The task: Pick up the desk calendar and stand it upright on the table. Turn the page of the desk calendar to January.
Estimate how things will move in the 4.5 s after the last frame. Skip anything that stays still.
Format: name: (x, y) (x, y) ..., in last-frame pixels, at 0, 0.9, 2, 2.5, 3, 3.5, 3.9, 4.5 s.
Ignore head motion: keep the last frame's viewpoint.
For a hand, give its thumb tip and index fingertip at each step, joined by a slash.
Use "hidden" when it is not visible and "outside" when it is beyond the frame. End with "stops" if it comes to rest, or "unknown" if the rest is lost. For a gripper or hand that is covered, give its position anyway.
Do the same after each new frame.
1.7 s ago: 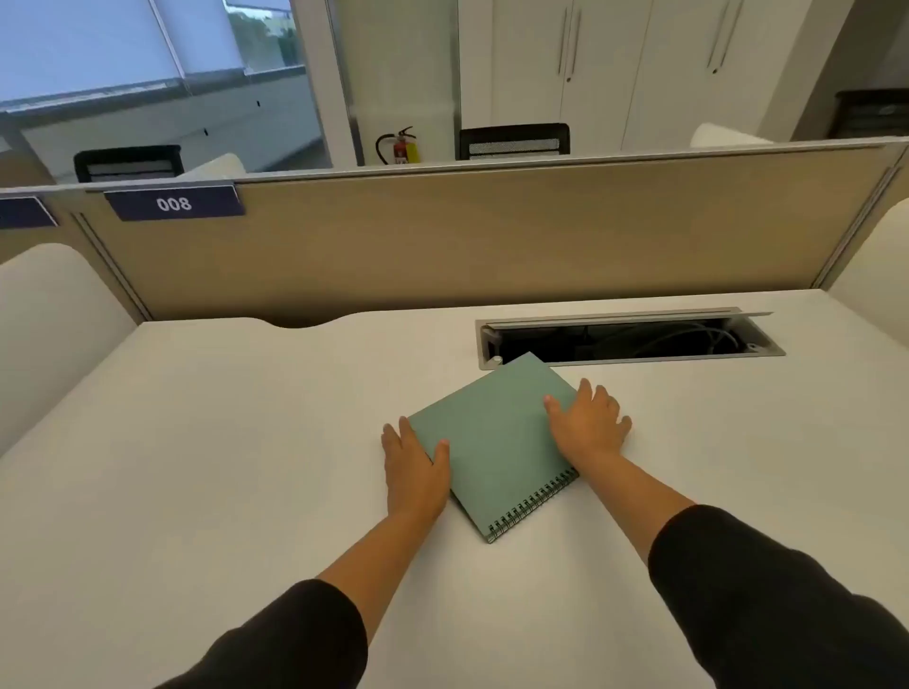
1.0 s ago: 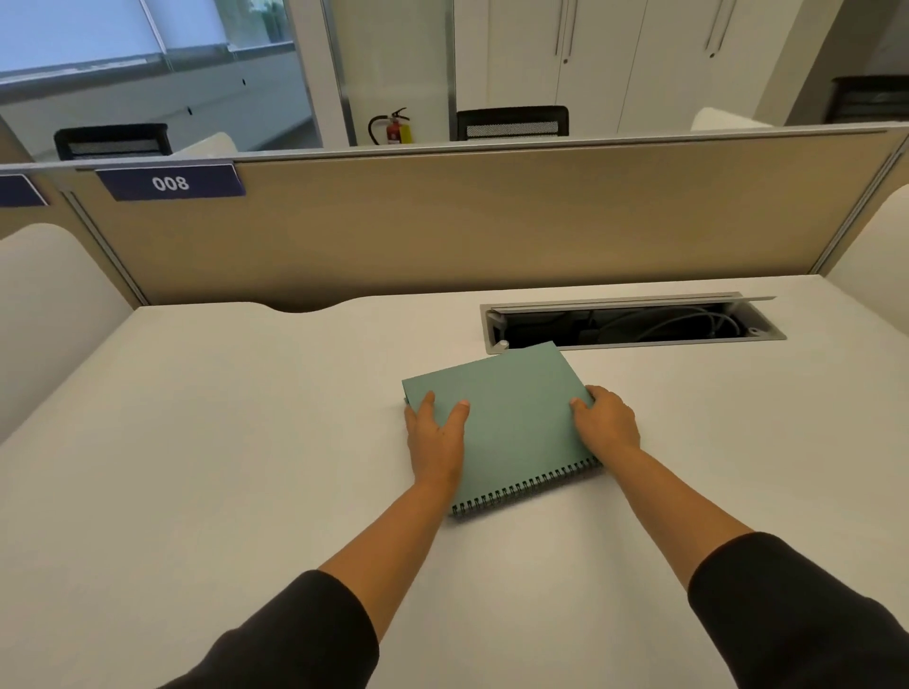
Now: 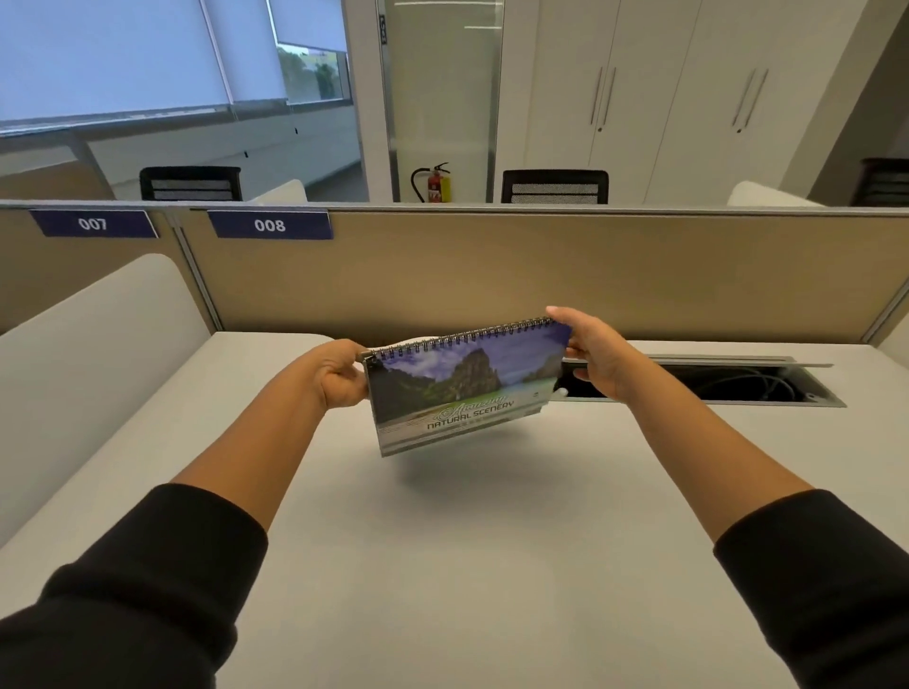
spiral-bound desk calendar: (466, 386) (439, 395) (432, 374) (435, 369) stops
left hand: (381, 367)/(399, 367) (375, 352)/(349, 334) (363, 370)/(390, 376) (359, 371)/(386, 368) (362, 363)/(387, 368) (330, 383)/(345, 389) (360, 405)/(354, 386) (363, 409)/(356, 393)
right hand: (542, 310)/(543, 331) (511, 328)/(503, 347) (500, 349)/(479, 365) (503, 345)/(480, 359) (505, 348)/(479, 362) (547, 365)/(534, 376) (530, 396)/(531, 375) (512, 392)/(510, 369)

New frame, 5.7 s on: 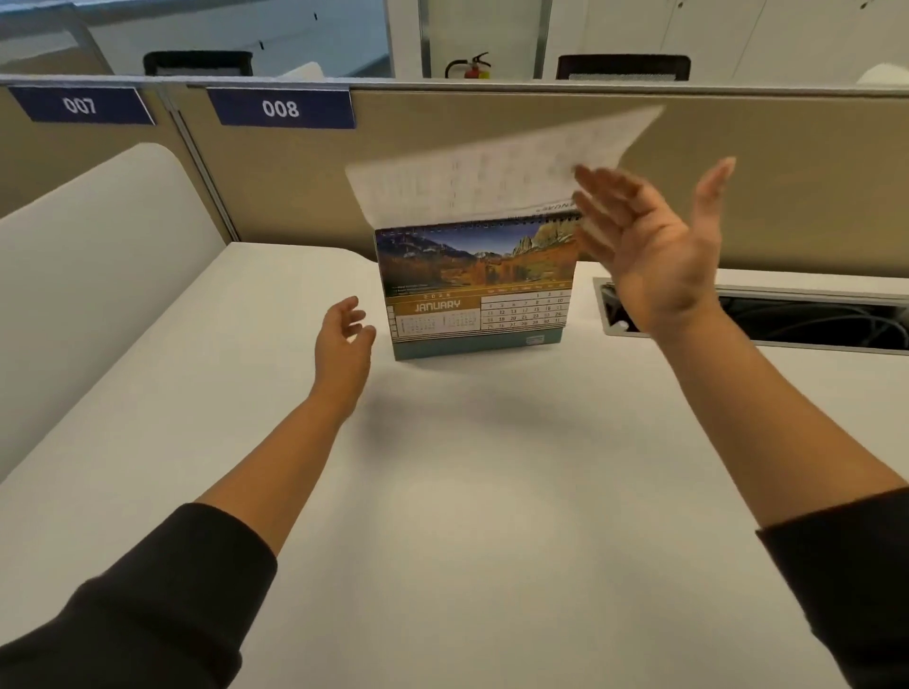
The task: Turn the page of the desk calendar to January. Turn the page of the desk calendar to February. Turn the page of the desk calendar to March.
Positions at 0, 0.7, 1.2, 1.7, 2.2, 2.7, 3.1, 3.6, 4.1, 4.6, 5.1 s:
left hand: (369, 324)/(356, 299) (393, 333)/(387, 313) (394, 339)/(387, 317) (374, 327)/(384, 324) (359, 328)/(388, 327) (379, 322)/(394, 318) (383, 324)/(388, 317) (378, 327)/(384, 322) (365, 332)/(387, 328) (347, 321)/(392, 327) (386, 335)/(389, 334)
right hand: (710, 173)/(585, 177) (592, 276)/(602, 266) (572, 303)/(560, 290) (563, 312)/(577, 305) (688, 173)/(574, 189) (607, 220)/(595, 216) (569, 318)/(572, 296) (569, 315)/(571, 305) (561, 316)/(576, 309) (681, 217)/(564, 229) (613, 188)/(575, 195)

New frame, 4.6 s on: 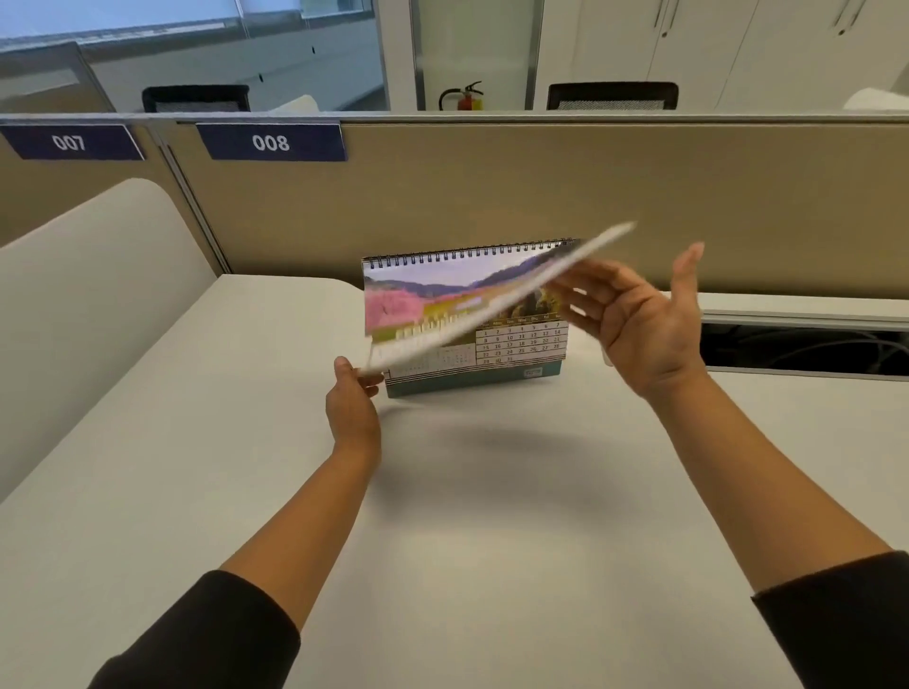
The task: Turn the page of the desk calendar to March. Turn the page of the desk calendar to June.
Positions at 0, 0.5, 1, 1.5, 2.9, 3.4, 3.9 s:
left hand: (337, 360)/(385, 365) (378, 373)/(381, 372) (390, 369)/(398, 370) (394, 367)/(400, 378) (293, 158)/(424, 192) (318, 283)/(346, 287) (352, 318)/(382, 328)
right hand: (684, 251)/(561, 264) (611, 221)/(572, 227) (567, 355)/(561, 350) (573, 353)/(582, 350) (698, 267)/(631, 263) (585, 323)/(585, 319) (575, 314)/(581, 303)

